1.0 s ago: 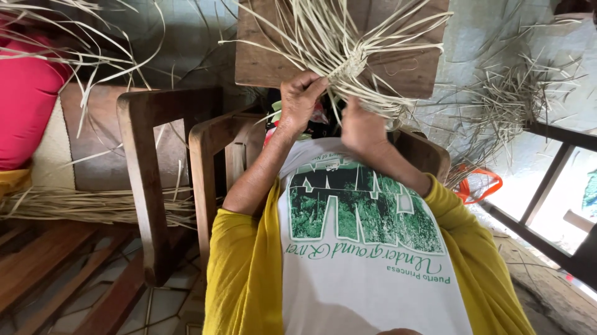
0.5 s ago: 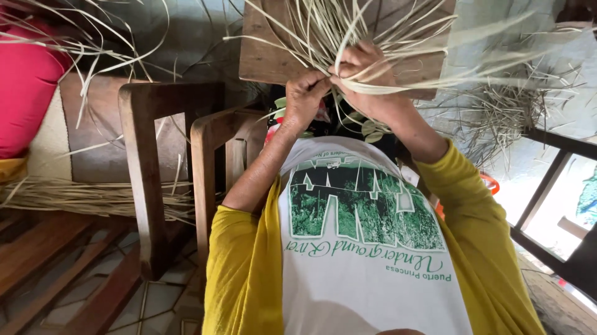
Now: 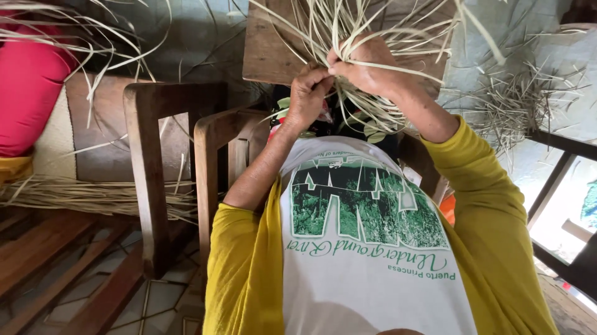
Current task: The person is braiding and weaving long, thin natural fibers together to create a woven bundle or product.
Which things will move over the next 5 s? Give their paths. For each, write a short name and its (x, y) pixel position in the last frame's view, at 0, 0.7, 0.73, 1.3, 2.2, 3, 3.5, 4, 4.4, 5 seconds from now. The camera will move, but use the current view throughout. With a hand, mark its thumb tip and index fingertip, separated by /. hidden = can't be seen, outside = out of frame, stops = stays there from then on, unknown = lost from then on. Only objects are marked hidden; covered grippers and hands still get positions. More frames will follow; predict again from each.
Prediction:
right hand: (330, 70)/(330, 68) (332, 71)/(336, 68) (333, 68)/(339, 68) (340, 76)/(336, 77) (332, 68)/(343, 74) (340, 80)/(340, 76) (352, 74)/(347, 76) (336, 70)/(336, 66) (356, 73)/(352, 71) (338, 66)/(339, 74)

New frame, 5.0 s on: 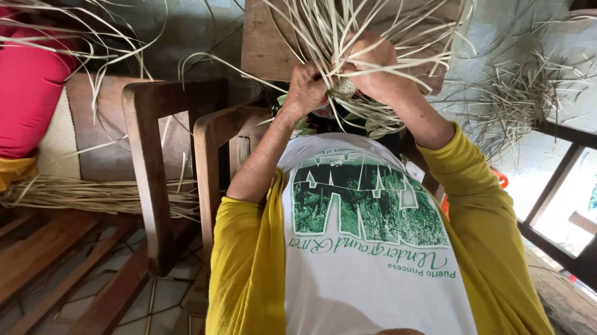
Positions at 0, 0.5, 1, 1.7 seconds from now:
left hand: (338, 76)/(343, 72) (334, 69)/(332, 80) (339, 75)/(335, 82) (338, 70)/(326, 83)
right hand: (338, 60)/(339, 68) (337, 79)/(344, 79) (334, 56)/(335, 63) (341, 82)/(341, 75)

